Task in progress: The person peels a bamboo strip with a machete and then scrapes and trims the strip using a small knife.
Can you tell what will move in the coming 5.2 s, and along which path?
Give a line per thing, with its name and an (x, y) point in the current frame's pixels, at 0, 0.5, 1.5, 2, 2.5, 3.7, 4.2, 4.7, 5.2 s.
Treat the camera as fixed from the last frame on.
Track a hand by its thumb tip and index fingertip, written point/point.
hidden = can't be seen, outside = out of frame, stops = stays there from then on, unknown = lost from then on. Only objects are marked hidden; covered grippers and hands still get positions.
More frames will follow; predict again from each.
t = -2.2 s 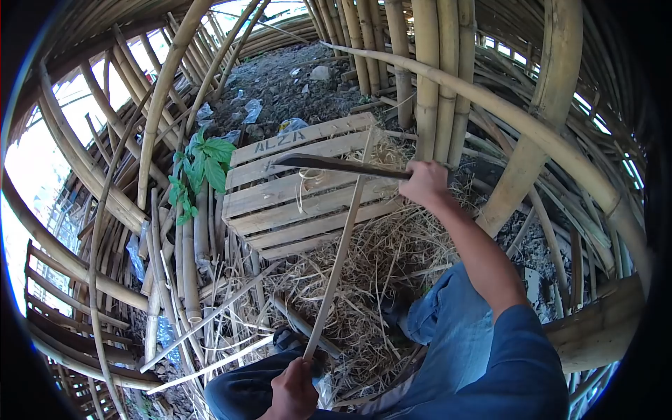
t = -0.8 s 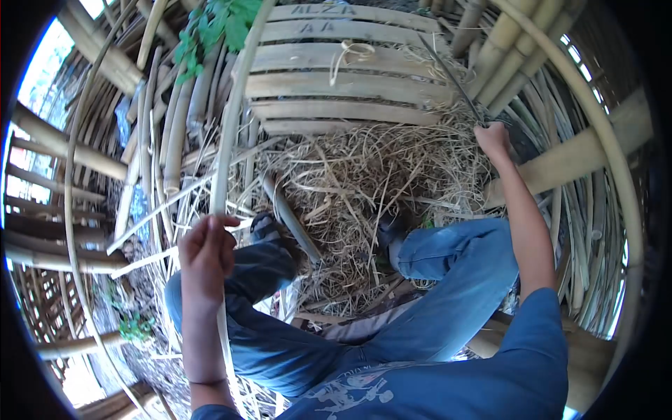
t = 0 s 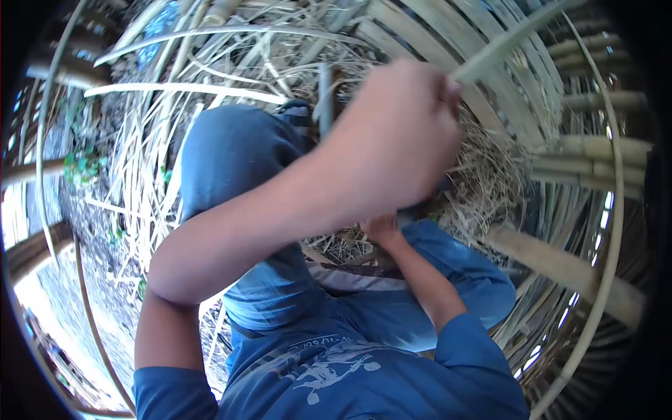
long thin bamboo strip: (462, 77) (323, 216) (324, 177) (348, 175) (385, 191) (526, 172) (521, 182) (516, 178) (505, 184)
dark-bladed machete: (424, 151) (402, 154) stops
small green-handled knife: hidden hidden (358, 276) (341, 276) (407, 250) (514, 194) (562, 168) (498, 197) (522, 184)
left hand: (450, 93)/(441, 116) (440, 77)/(434, 96) (400, 26)/(443, 79) outside/(461, 79) (483, 83)/(499, 113) (509, 187)/(498, 219) (501, 203)/(484, 236) (482, 208)/(467, 236) (483, 209)/(466, 234)
right hand: (362, 208)/(370, 200) (376, 207)/(379, 208) (394, 240)/(388, 248) (365, 236)/(362, 241) (425, 234)/(399, 229) (519, 201)/(503, 215) (559, 173)/(552, 185) (500, 206)/(487, 218) (515, 194)/(504, 208)

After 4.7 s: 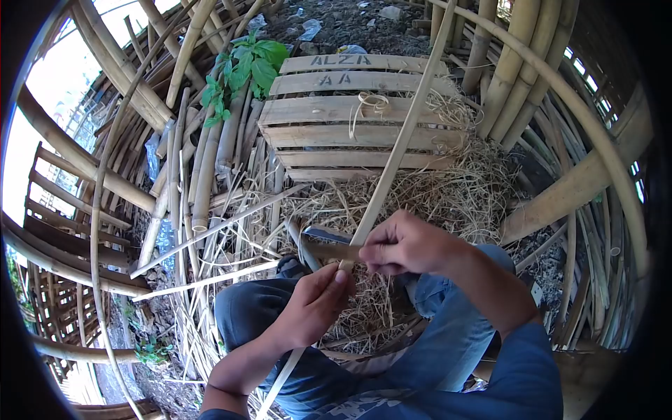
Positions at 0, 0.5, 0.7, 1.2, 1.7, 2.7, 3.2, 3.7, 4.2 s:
long thin bamboo strip: (363, 230) (355, 243) (359, 236) (346, 221) (346, 221) (347, 227) (345, 254) (363, 272) (348, 267)
small green-handled knife: (359, 253) (375, 228) (354, 268) (353, 246) (349, 243) (356, 250) (403, 177) (475, 112) (514, 129)
left hand: (343, 272)/(352, 294) (341, 273)/(352, 292) (341, 274)/(351, 295) (331, 256)/(349, 271) (333, 252)/(341, 277) (329, 270)/(341, 296) (332, 283)/(338, 306) (337, 313)/(338, 335) (323, 302)/(326, 323)
right hand: (361, 259)/(367, 270) (372, 239)/(376, 254) (358, 264)/(367, 278) (350, 251)/(372, 248) (339, 255)/(366, 247) (349, 253)/(372, 250) (398, 177)/(417, 187) (476, 114)/(476, 134) (512, 129)/(509, 150)

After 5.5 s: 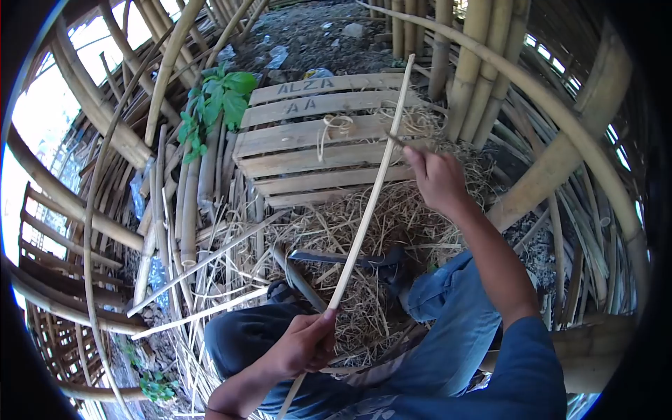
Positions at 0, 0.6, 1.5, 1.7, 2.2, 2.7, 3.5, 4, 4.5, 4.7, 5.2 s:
long thin bamboo strip: (344, 276) (337, 271) (351, 261) (349, 258) (350, 275) (342, 263) (346, 267) (342, 271) (355, 275) (350, 276) (350, 276)
small green-handled knife: (405, 147) (385, 198) (343, 290) (344, 281) (411, 176) (346, 298) (347, 301) (355, 261) (392, 194) (365, 264) (375, 249)
left hand: (328, 308)/(326, 344) (321, 294)/(346, 314) (336, 293)/(346, 306) (332, 288)/(344, 307) (334, 303)/(346, 320) (333, 290)/(342, 297) (339, 295)/(347, 303) (334, 302)/(344, 313) (338, 309)/(346, 327) (336, 305)/(345, 326) (333, 303)/(342, 331)
right hand: (410, 150)/(418, 164) (429, 144)/(432, 161) (341, 288)/(351, 302) (346, 278)/(355, 291) (410, 182)/(413, 198) (346, 299)/(353, 310) (345, 299)/(350, 310) (356, 268)/(361, 281) (392, 210)/(398, 222) (370, 255)/(377, 268) (373, 251)/(378, 263)

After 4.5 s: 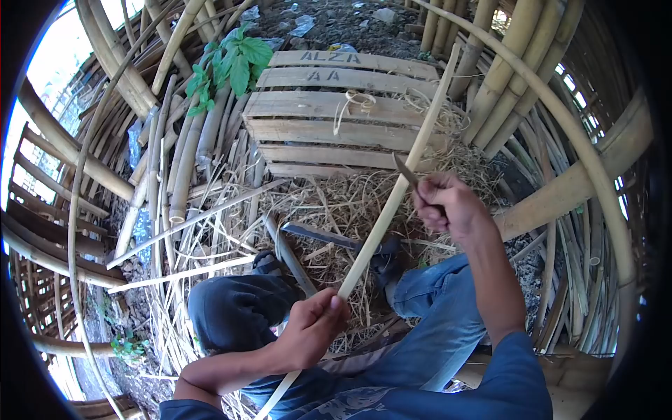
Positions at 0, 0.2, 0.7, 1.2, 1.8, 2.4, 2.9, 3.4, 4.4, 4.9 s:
long thin bamboo strip: (361, 262) (356, 262) (356, 263) (364, 273) (371, 284) (332, 249) (341, 230) (344, 250) (360, 319) (318, 262)
small green-handled knife: (415, 184) (374, 252) (389, 239) (447, 173) (499, 165) (440, 199) (354, 241) (389, 170) hidden hidden
left hand: (337, 295)/(343, 316) (336, 291)/(342, 314) (334, 289)/(338, 320) (337, 304)/(336, 334) (338, 316)/(335, 338) (316, 275)/(317, 309) (318, 263)/(329, 309) (320, 274)/(325, 317) (310, 347)/(305, 365) (300, 293)/(310, 319)
right hand: (412, 200)/(416, 215) (382, 243)/(387, 258) (386, 240)/(389, 253) (450, 173)/(455, 189) (502, 144)/(496, 153) (412, 193)/(408, 206) (344, 250)/(369, 243) (382, 183)/(399, 191) (504, 134)/(501, 150) (409, 176)/(416, 187)

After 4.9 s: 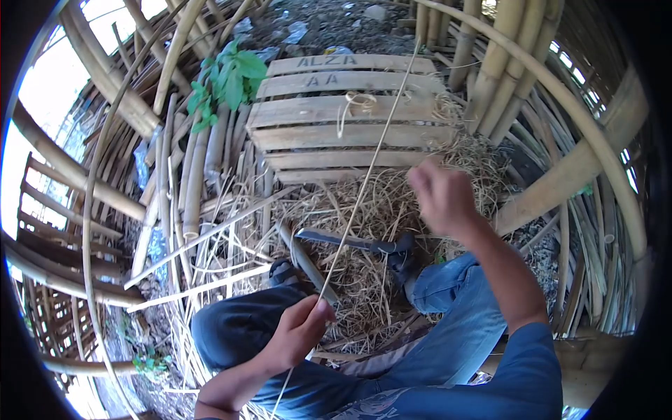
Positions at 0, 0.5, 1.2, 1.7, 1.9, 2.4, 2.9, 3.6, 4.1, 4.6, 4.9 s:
long thin bamboo strip: (333, 266) (352, 262) (344, 261) (341, 271) (338, 273) (348, 293) (340, 277) (349, 258) (353, 254) (362, 264) (361, 253)
small green-handled knife: hidden (367, 223) (368, 231) (390, 186) (391, 182) (437, 126) (416, 155) (374, 211) (355, 277) (379, 225) (365, 265)
left hand: (317, 297)/(329, 322) (340, 291)/(344, 319) (335, 292)/(337, 320) (330, 306)/(330, 330) (327, 309)/(327, 329) (333, 330)/(330, 346) (326, 313)/(342, 328) (338, 287)/(346, 308) (335, 285)/(340, 313) (349, 292)/(350, 324) (346, 289)/(350, 320)
right hand: (415, 172)/(423, 182) (362, 236)/(386, 238) (363, 234)/(389, 227) (386, 190)/(408, 188) (386, 185)/(409, 180) (441, 128)/(451, 141) (501, 125)/(498, 144) (368, 225)/(390, 227) (350, 284)/(372, 272) (373, 235)/(391, 238) (358, 274)/(380, 266)

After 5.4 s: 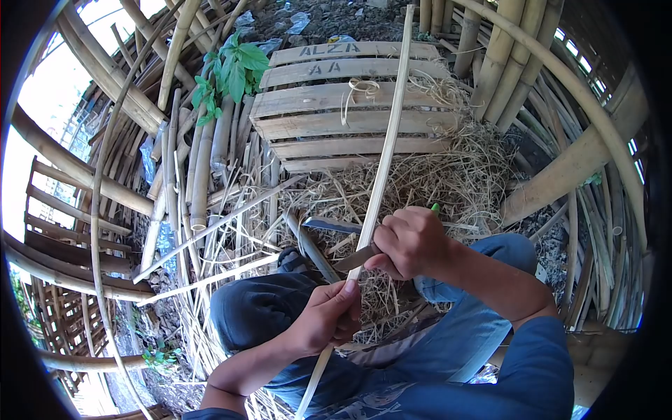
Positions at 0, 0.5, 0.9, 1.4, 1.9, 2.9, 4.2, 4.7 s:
long thin bamboo strip: (364, 241) (361, 254) (373, 266) (388, 279) (415, 309) (369, 243) (374, 265) (382, 283)
small green-handled knife: (372, 251) (404, 201) (444, 146) (480, 110) (452, 155) (371, 260) (419, 192) (500, 148)
left hand: (349, 278)/(354, 311) (348, 289)/(350, 321) (354, 300)/(354, 332) (360, 323)/(356, 350) (363, 342)/(357, 365) (356, 283)/(361, 305) (361, 302)/(363, 326) (356, 319)/(358, 341)
right hand: (366, 258)/(395, 241) (390, 212)/(417, 197) (429, 149)/(446, 155) (482, 110)/(487, 123) (532, 117)/(531, 133) (373, 259)/(378, 272) (420, 191)/(426, 205) (494, 118)/(491, 130)

